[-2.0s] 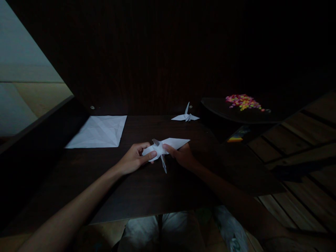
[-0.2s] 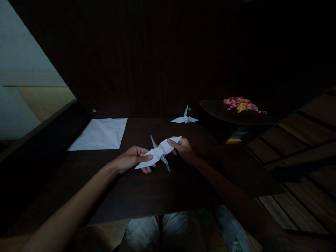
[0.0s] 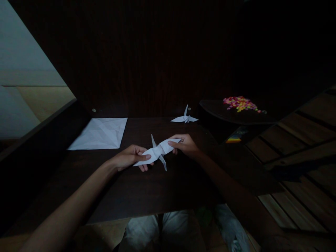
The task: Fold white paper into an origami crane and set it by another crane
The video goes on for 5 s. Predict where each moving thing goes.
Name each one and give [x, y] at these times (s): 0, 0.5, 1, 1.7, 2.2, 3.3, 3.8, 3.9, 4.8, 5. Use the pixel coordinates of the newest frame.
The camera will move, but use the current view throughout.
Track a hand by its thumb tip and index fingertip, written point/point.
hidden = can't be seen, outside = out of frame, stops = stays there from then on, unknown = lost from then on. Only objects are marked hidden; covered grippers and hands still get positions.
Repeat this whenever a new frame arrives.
white origami crane: [159, 151] [158, 153] [157, 153] [156, 153] [155, 153] [152, 150] [151, 155] [151, 156] [168, 154] [163, 148]
left hand: [154, 159]/[154, 162] [149, 155]/[147, 160] [150, 158]/[149, 161] [150, 158]/[148, 162] [149, 159]/[146, 162] [150, 151]/[148, 155] [145, 154]/[145, 145] [145, 153]/[147, 143] [159, 169]/[148, 170] [159, 165]/[155, 162]
right hand: [167, 143]/[167, 143] [169, 156]/[165, 151] [167, 154]/[161, 149] [167, 153]/[162, 151] [166, 152]/[166, 155] [171, 134]/[171, 138] [160, 160]/[160, 157] [160, 158]/[159, 158] [172, 149]/[174, 145] [170, 143]/[174, 142]

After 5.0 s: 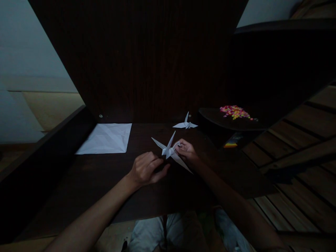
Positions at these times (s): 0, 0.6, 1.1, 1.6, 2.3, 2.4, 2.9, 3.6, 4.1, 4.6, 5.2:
white origami crane: [168, 152] [184, 147] [182, 147] [186, 144] hidden hidden [169, 115] [167, 116] [167, 116] [168, 124] [168, 124]
left hand: [166, 167]/[162, 165] [161, 164]/[164, 161] [162, 162]/[162, 159] [162, 161]/[159, 155] [150, 159]/[150, 156] [150, 159]/[151, 156] [151, 158]/[154, 156] [153, 157]/[156, 157] [153, 158]/[156, 157] [153, 157]/[155, 157] [133, 142]/[130, 137]
right hand: [175, 147]/[178, 147] [173, 150]/[174, 151] [174, 151]/[175, 152] [178, 150]/[176, 150] [176, 140]/[175, 143] [174, 135]/[173, 138] [169, 126]/[169, 128] [167, 129]/[168, 130] [167, 128]/[168, 129] [167, 133]/[167, 133] [164, 145]/[164, 147]

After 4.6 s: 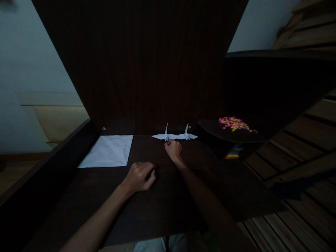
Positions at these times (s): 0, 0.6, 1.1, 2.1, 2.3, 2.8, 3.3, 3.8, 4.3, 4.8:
white paper sheet: [110, 150] [110, 150] [108, 150] [109, 149] [110, 149] [121, 145] [146, 160] [159, 155] [164, 160] [164, 157]
left hand: [154, 172]/[155, 171] [134, 155]/[131, 149] [128, 153]/[118, 153] [125, 151]/[122, 155] [127, 154]/[123, 155] [136, 153]/[134, 154] [164, 174]/[159, 173] [136, 148]/[133, 143] [151, 160]/[149, 158] [149, 158]/[148, 154]
right hand: [168, 144]/[167, 145] [165, 157]/[164, 159] [164, 160]/[164, 161] [164, 162]/[164, 163] [164, 162]/[163, 163] [159, 159]/[158, 160] [158, 163]/[158, 158] [174, 153]/[172, 148] [178, 155]/[177, 151] [180, 154]/[178, 151]

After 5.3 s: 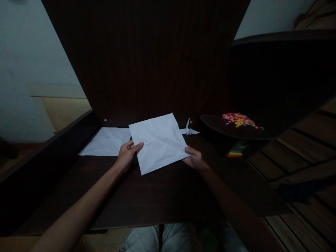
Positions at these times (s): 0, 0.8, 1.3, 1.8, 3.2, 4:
white paper sheet: [159, 143] [158, 145] [160, 149] [161, 158] [159, 149] [154, 155]
left hand: [144, 144]/[143, 141] [136, 144]/[136, 142] [133, 145]/[134, 143] [136, 151]/[137, 153] [153, 154]/[154, 146] [150, 151]/[149, 146]
right hand: [183, 148]/[174, 145] [179, 149]/[178, 146] [187, 145]/[185, 143] [183, 145]/[184, 144] [173, 150]/[172, 139] [170, 153]/[169, 148]

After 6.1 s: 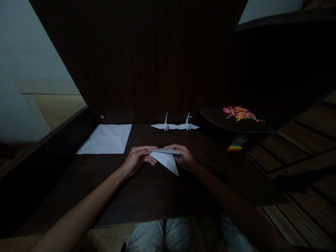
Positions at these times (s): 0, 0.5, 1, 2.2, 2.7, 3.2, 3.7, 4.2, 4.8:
white paper sheet: [167, 157] [165, 159] [157, 148] [160, 155] [157, 155] [158, 155] [153, 155] stops
left hand: [151, 153]/[157, 149] [160, 159]/[158, 149] [158, 154]/[156, 151] [158, 160]/[159, 162] [158, 159]/[161, 158] [158, 159]/[161, 161] [162, 162]/[160, 166] [161, 162]/[156, 166] [161, 161]/[160, 163]
right hand: [171, 151]/[166, 149] [165, 162]/[163, 147] [168, 152]/[167, 150] [168, 157]/[166, 151] [168, 158]/[166, 150] [167, 154]/[166, 157] [167, 155]/[167, 159] [165, 158]/[164, 150] [165, 158]/[163, 154]

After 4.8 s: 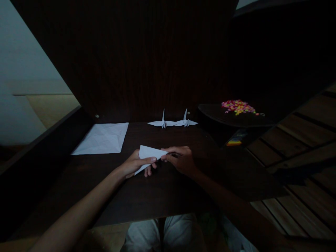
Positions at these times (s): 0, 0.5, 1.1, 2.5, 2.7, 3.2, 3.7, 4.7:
left hand: [157, 160]/[157, 161] [157, 164]/[156, 165] [157, 163]/[155, 165] [159, 161]/[159, 161] [159, 159]/[159, 159] [159, 158]/[159, 159] [160, 159]/[160, 160] [155, 147]/[160, 161]
right hand: [161, 156]/[160, 152] [161, 160]/[158, 155] [161, 158]/[160, 153] [162, 154]/[164, 160] [161, 153]/[164, 159] [159, 154]/[163, 159] [159, 154]/[164, 160] [163, 149]/[163, 158]

